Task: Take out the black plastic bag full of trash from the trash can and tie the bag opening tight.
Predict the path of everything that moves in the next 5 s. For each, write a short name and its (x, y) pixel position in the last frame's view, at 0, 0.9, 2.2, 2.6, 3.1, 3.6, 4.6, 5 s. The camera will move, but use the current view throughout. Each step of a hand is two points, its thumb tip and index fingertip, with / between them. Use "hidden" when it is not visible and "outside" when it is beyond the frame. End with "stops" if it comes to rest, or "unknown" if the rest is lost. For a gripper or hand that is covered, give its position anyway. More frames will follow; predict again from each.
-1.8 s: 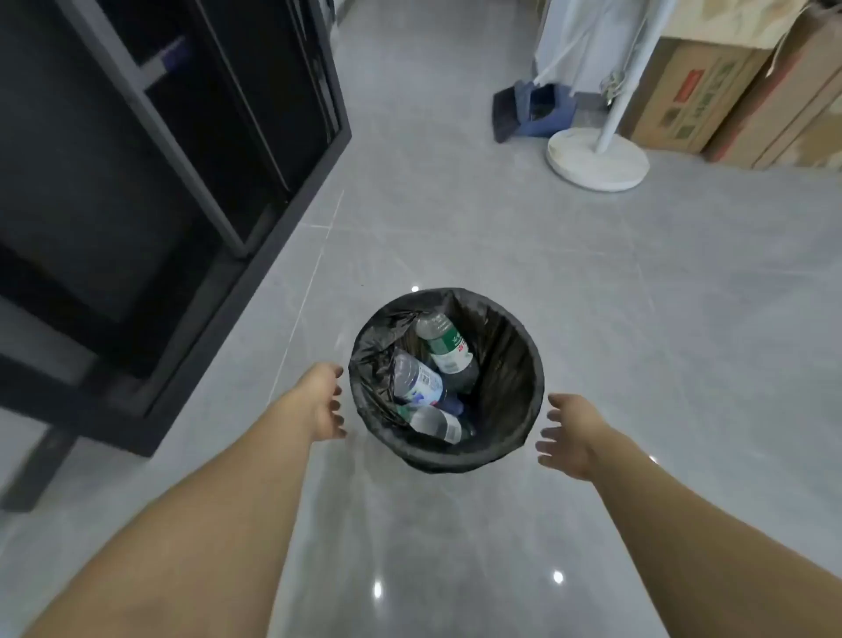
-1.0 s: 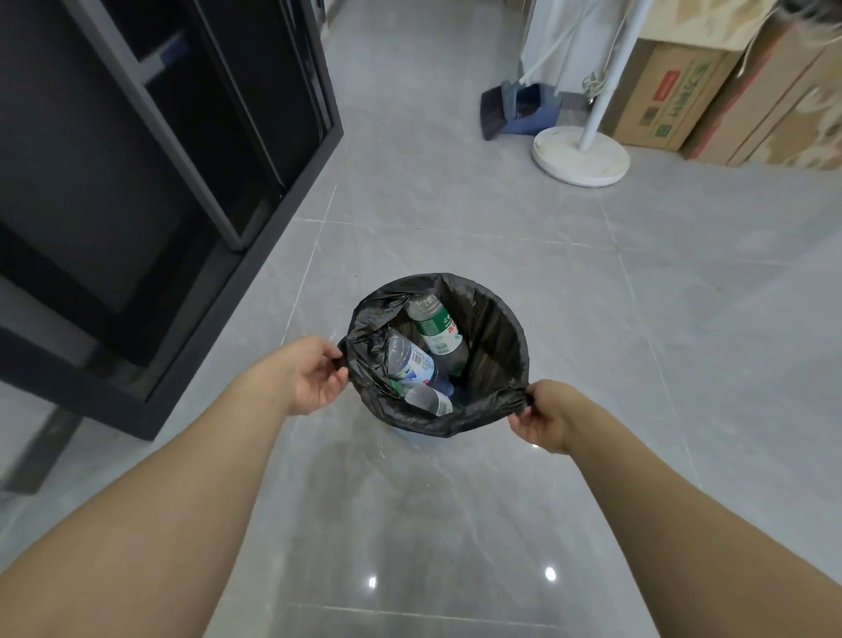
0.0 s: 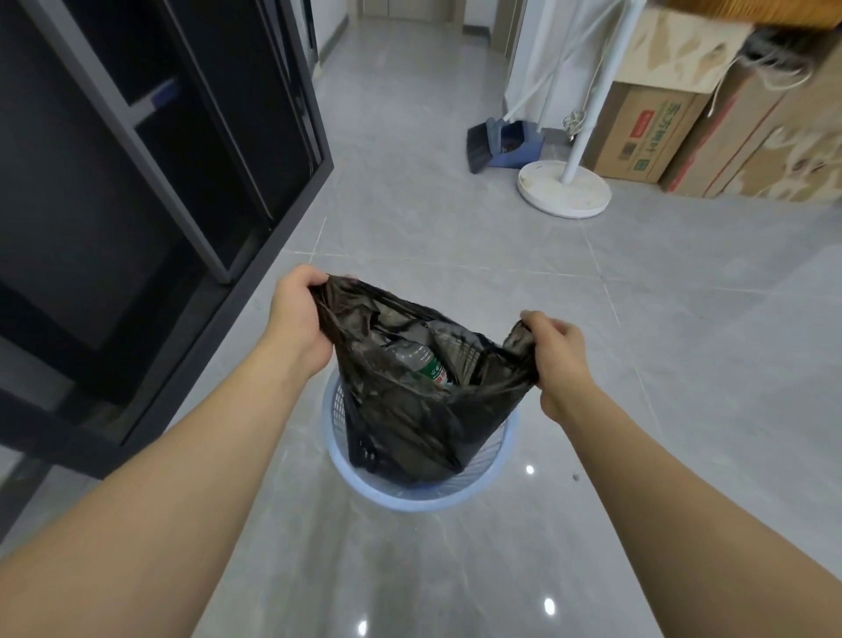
black plastic trash bag with bottles inside: (421, 384) (512, 310) outside outside outside outside outside outside
left hand: (333, 279)/(353, 287) (493, 184)/(471, 214) outside outside outside outside outside outside
right hand: (519, 311)/(528, 324) (742, 244)/(726, 261) outside outside outside outside outside outside

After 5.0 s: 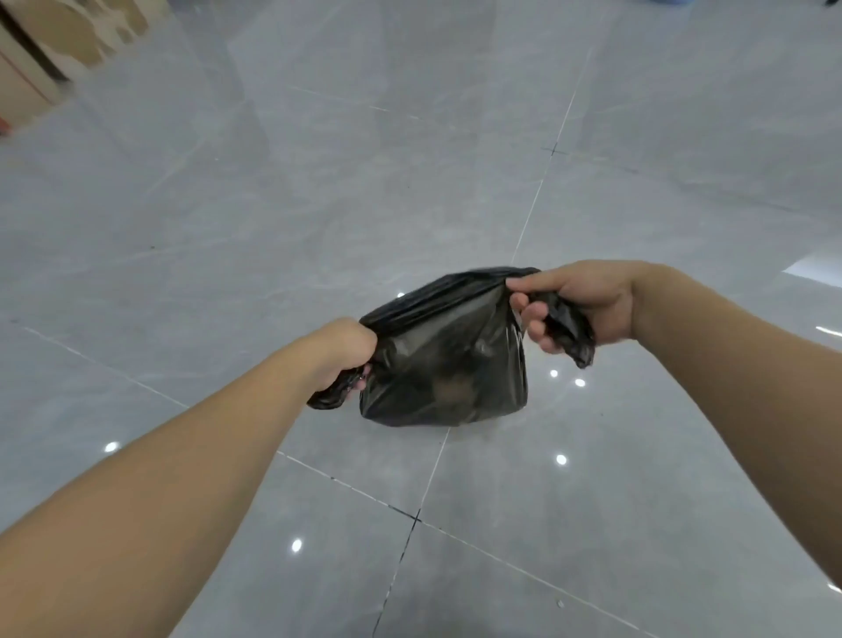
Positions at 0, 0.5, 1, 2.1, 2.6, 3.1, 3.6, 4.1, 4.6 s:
black plastic trash bag with bottles inside: (445, 350) (502, 299) (468, 328) (395, 331) (406, 346) (404, 321) (401, 322) (427, 337) (393, 318)
left hand: (357, 356)/(368, 369) (421, 327)/(408, 322) (393, 354)/(396, 347) (293, 408)/(299, 406) unknown
right hand: (505, 288)/(525, 302) (582, 199)/(557, 196) (471, 258)/(452, 248) (367, 338)/(344, 339) (376, 286)/(356, 273) (357, 336)/(335, 331) (393, 312)/(388, 336) (403, 311)/(434, 321) (421, 289)/(433, 299)

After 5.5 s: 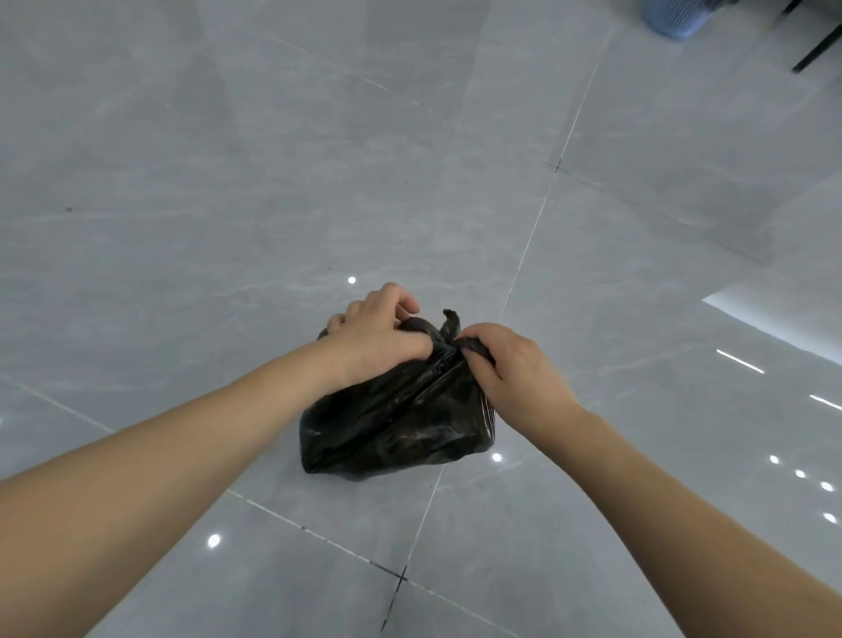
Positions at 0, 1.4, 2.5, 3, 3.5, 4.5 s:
black plastic trash bag with bottles inside: (401, 405) (423, 403) (426, 412) (421, 434) (431, 412) (411, 408)
left hand: (433, 348)/(426, 318) (450, 401)/(426, 394) (413, 417)/(404, 408) (346, 430)/(358, 434) (365, 405)/(333, 435) (394, 450)/(383, 447)
right hand: (466, 348)/(455, 341) (474, 372)/(464, 381) (486, 351)/(479, 361) (465, 425)/(511, 441) (492, 386)/(514, 409) (438, 382)/(422, 375)

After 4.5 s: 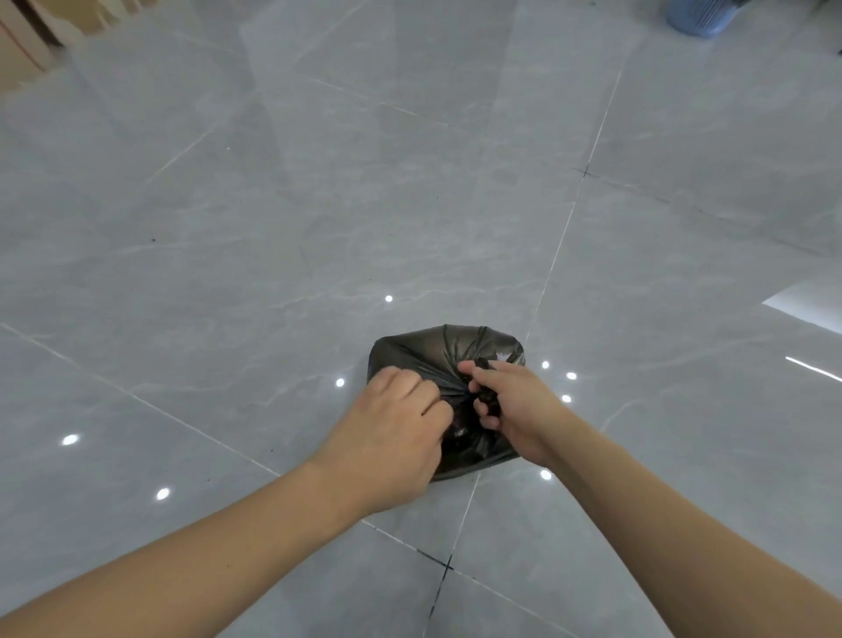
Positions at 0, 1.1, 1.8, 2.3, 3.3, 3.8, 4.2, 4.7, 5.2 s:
black plastic trash bag with bottles inside: (450, 397) (449, 418) (457, 423) (442, 435) (440, 431) (424, 457) (421, 450) (434, 451) (436, 452)
left hand: (435, 433)/(425, 431) (422, 353)/(428, 363) (431, 349)/(430, 363) (423, 389)/(427, 348) (409, 361)/(411, 367) (403, 365)/(405, 372) (398, 405)/(411, 382) (470, 410)/(459, 397) (466, 382)/(459, 386)
right hand: (474, 374)/(459, 369) (468, 384)/(467, 371) (478, 395)/(486, 385) (460, 404)/(464, 406) (461, 381)/(480, 403) (455, 395)/(463, 405) (490, 404)/(463, 402) (490, 394)/(479, 392) (503, 391)/(494, 387)

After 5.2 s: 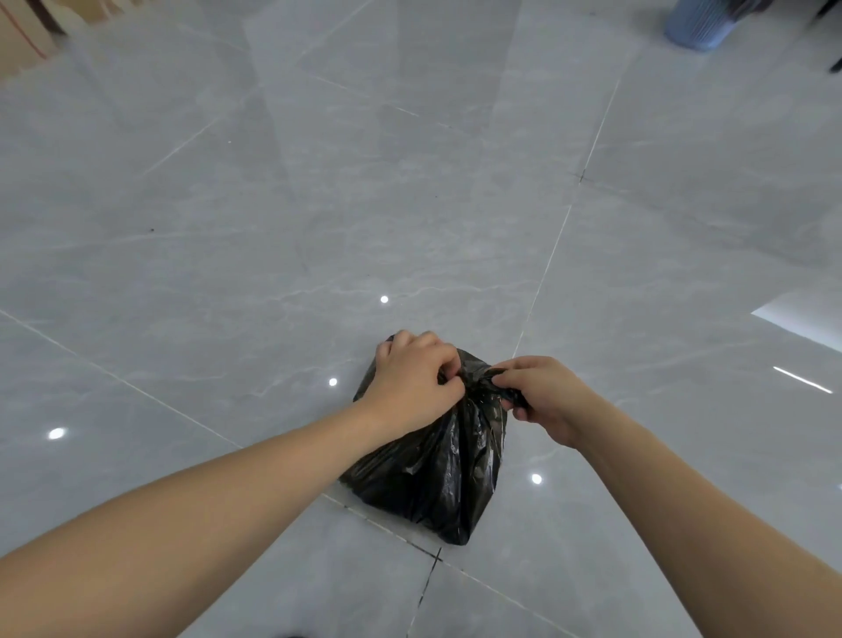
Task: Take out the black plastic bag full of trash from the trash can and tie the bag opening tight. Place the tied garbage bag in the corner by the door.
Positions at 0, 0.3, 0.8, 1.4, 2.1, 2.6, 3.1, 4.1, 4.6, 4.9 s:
black plastic trash bag with bottles inside: (429, 443) (436, 423) (433, 426) (429, 420) (447, 386) hidden hidden hidden hidden outside
left hand: (460, 375)/(453, 379) (432, 370)/(439, 372) (447, 368)/(429, 387) (399, 367)/(385, 389) (400, 337)/(414, 345) unknown
right hand: (496, 385)/(487, 381) (491, 372)/(488, 372) (482, 373)/(485, 382) (493, 371)/(503, 390) (493, 334)/(496, 354) unknown

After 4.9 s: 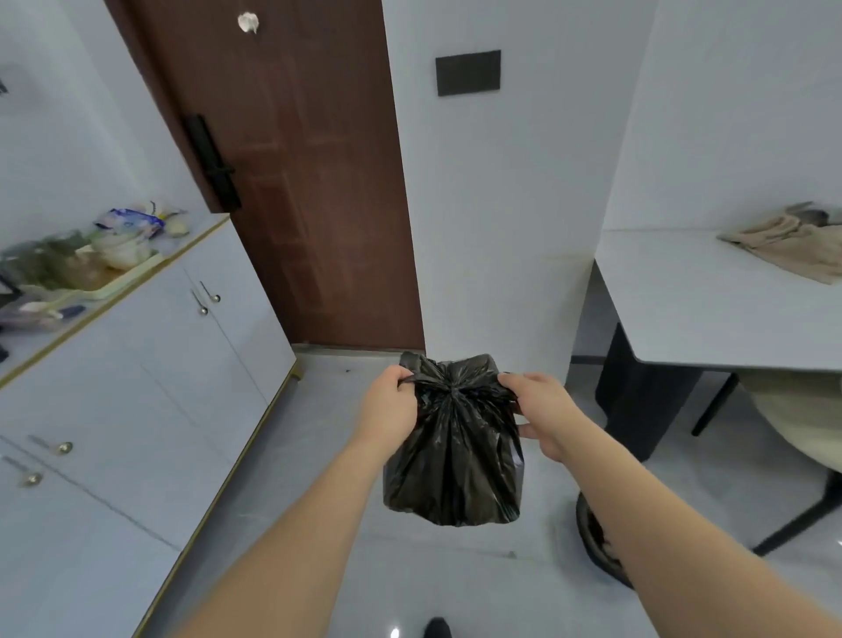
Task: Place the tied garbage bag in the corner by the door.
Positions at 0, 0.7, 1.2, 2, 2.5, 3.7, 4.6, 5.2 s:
black plastic trash bag with bottles inside: (454, 442) (447, 281) (445, 359) (446, 389) (446, 387) (446, 387) hidden hidden
left hand: (405, 381)/(419, 382) (422, 267)/(429, 268) (429, 345)/(433, 348) (440, 380)/(435, 379) (448, 297)/(444, 294) (506, 154)/(507, 140) outside outside
right hand: (499, 375)/(495, 389) (468, 265)/(470, 272) (461, 349)/(463, 352) (463, 381)/(467, 385) (465, 300)/(471, 297) (550, 158)/(568, 148) outside outside

